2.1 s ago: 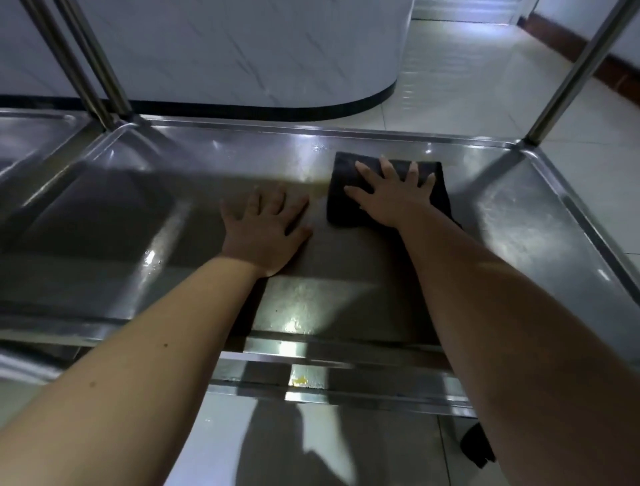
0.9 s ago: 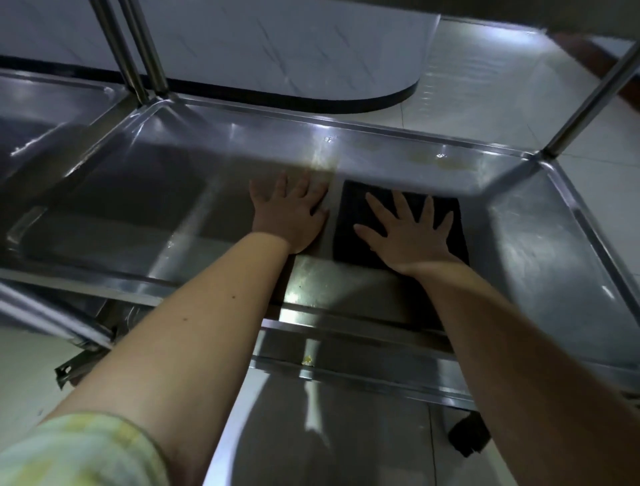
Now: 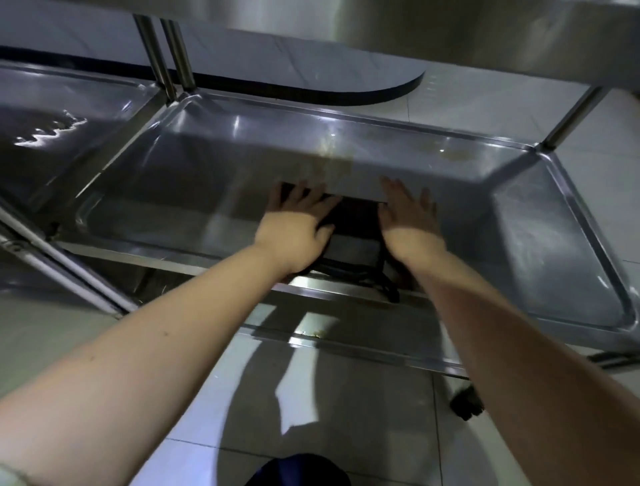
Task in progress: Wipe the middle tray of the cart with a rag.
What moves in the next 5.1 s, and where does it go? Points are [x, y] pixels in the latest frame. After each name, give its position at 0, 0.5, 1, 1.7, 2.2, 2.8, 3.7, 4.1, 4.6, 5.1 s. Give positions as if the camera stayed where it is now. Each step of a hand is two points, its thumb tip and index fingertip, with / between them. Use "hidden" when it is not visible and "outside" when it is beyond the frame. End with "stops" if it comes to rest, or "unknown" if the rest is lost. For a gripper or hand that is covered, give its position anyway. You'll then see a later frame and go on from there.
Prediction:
black folded rag: [335, 235] [332, 166] [319, 232] [325, 225] [319, 243] [312, 239] [262, 225] [258, 153] [214, 225] [192, 185]
left hand: [332, 223]/[336, 188] [370, 166]/[359, 141] [360, 239]/[356, 204] [371, 238]/[358, 199] [365, 252]/[351, 211] [354, 244]/[341, 206] [308, 223]/[294, 186] [297, 154]/[286, 129] [255, 234]/[253, 192] [233, 192]/[229, 158]
right hand: [383, 205]/[387, 177] [394, 213]/[398, 188] [397, 209]/[398, 188] [394, 209]/[397, 191] [390, 230]/[395, 206] [384, 235]/[387, 208] [331, 178]/[328, 162] [314, 183]/[322, 163] [314, 184]/[324, 164] [279, 178]/[282, 159]

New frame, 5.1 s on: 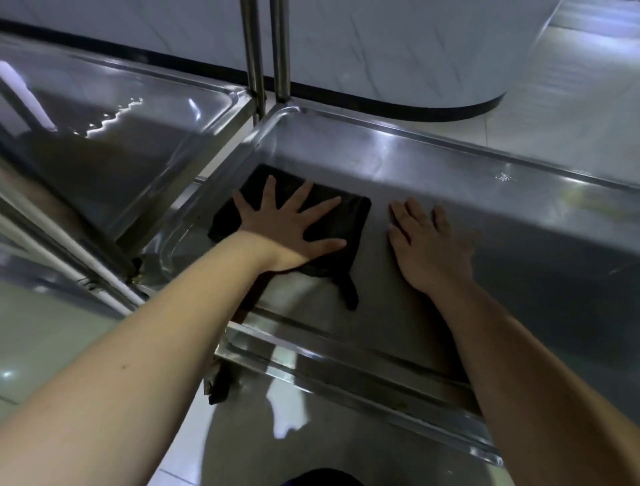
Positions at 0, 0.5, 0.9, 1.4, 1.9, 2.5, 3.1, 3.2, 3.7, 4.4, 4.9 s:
black folded rag: [290, 224] [303, 186] [234, 276] [293, 176] [278, 284] [390, 307] [334, 291] [365, 301] [569, 360] outside outside
left hand: [341, 240]/[335, 194] [351, 199]/[340, 161] [291, 295]/[288, 237] [342, 189]/[332, 154] [333, 313]/[327, 249] [466, 345]/[439, 271] [388, 321]/[370, 256] [429, 334]/[405, 264] outside/[618, 331] outside outside
right hand: [392, 224]/[395, 198] [391, 224]/[394, 197] [392, 225]/[394, 200] [391, 224]/[394, 199] [394, 235]/[396, 213] [555, 344]/[561, 299] [556, 345]/[565, 300] [555, 341]/[561, 299] outside outside outside

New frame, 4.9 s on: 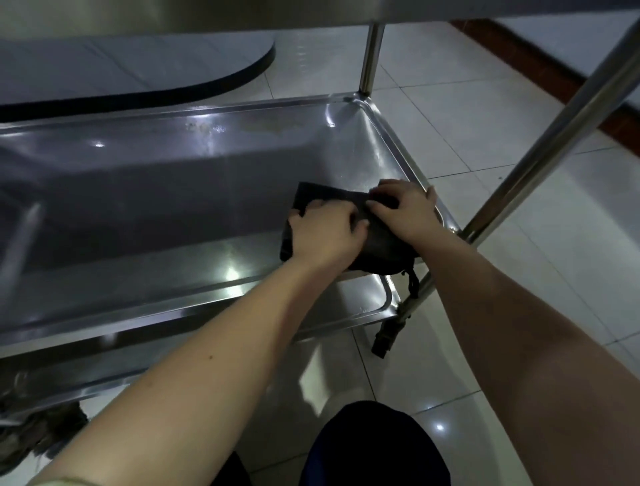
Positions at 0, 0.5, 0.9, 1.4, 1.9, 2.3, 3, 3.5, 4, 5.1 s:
black folded rag: [352, 230] [342, 226] [387, 280] [377, 372] [353, 308] [346, 272] [351, 298] [330, 249] [350, 299] [301, 314]
left hand: [367, 220]/[359, 212] [329, 189]/[324, 181] [339, 273]/[348, 254] [349, 353]/[358, 345] [307, 287]/[301, 269] [305, 293]/[300, 272] [295, 291]/[288, 267] [295, 289]/[288, 268] [255, 293]/[253, 272] [245, 294]/[243, 273]
right hand: [367, 200]/[368, 193] [377, 198]/[379, 193] [430, 275]/[425, 264] [411, 339]/[404, 336] [334, 303]/[334, 279] [322, 267]/[327, 245] [332, 307]/[326, 280] [310, 253]/[311, 233] [326, 307]/[326, 279] [278, 326]/[273, 300]

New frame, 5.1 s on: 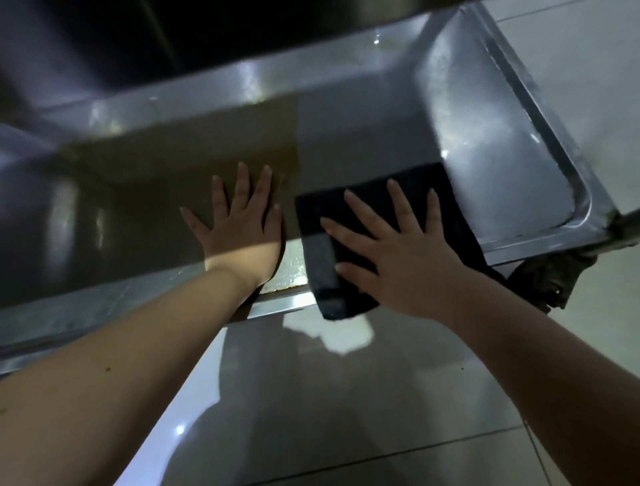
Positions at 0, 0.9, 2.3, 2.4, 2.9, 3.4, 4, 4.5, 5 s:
black folded rag: [388, 238] [316, 161] [245, 142] [238, 145] [241, 225] [204, 259] [177, 172] [163, 278] [131, 198]
left hand: [273, 204]/[265, 164] [197, 201]/[190, 165] [159, 214]/[144, 177] [158, 214]/[145, 178] [94, 206]/[93, 182] [75, 259]/[61, 224] [76, 259]/[63, 223] [137, 273]/[141, 227] [163, 189]/[139, 152]
right hand: [342, 265]/[326, 212] [267, 173]/[261, 140] [202, 157]/[219, 137] [205, 166]/[210, 138] [205, 245]/[198, 204] [173, 288]/[160, 246] [131, 193]/[138, 157] [188, 244]/[195, 199] [210, 263]/[207, 223]

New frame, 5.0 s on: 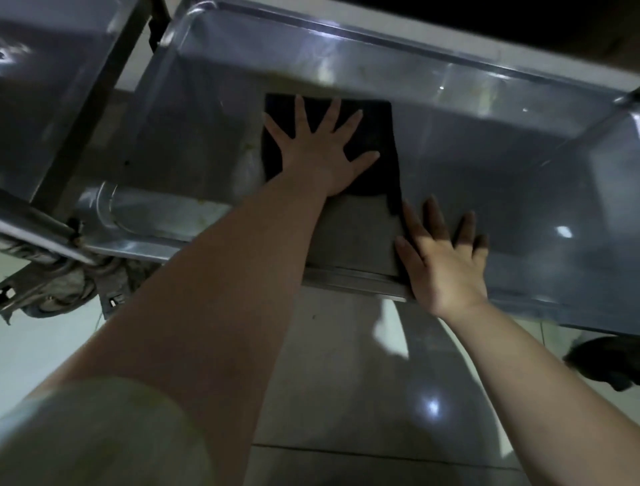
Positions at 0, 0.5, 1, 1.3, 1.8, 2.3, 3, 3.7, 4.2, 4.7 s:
black folded rag: [330, 146] [284, 218] [301, 126] [264, 210] [257, 208] [220, 138] [221, 102] [186, 203] [362, 231] [528, 257]
left hand: [377, 154]/[357, 110] [327, 245]/[323, 183] [352, 145]/[332, 96] [315, 239]/[307, 177] [323, 212]/[292, 157] [284, 154]/[262, 107] [282, 113]/[249, 70] [250, 226]/[226, 170] [434, 261]/[398, 200] [606, 290]/[560, 228]
right hand: [399, 238]/[405, 201] [399, 237]/[405, 203] [398, 238]/[405, 202] [396, 239]/[404, 203] [336, 199]/[343, 163] [313, 216]/[323, 169] [314, 218]/[323, 168] [320, 227]/[327, 173] [536, 264]/[523, 235] outside

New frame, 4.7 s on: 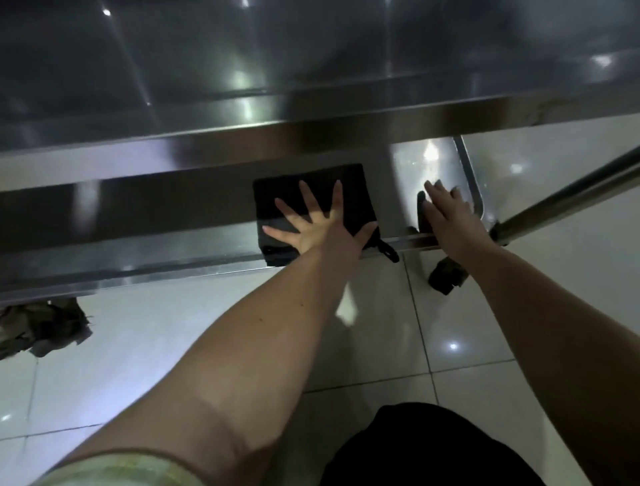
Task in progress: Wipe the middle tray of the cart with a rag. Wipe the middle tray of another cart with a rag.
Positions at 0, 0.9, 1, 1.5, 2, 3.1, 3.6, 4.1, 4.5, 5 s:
black folded rag: [315, 213] [400, 203] [398, 205] [439, 233] hidden hidden hidden hidden hidden hidden
left hand: [377, 221]/[337, 182] [379, 187]/[380, 164] [377, 188]/[373, 159] [396, 239]/[395, 219] unknown
right hand: [425, 203]/[424, 187] [417, 183]/[406, 162] [420, 182]/[411, 160] [490, 243]/[480, 224] unknown

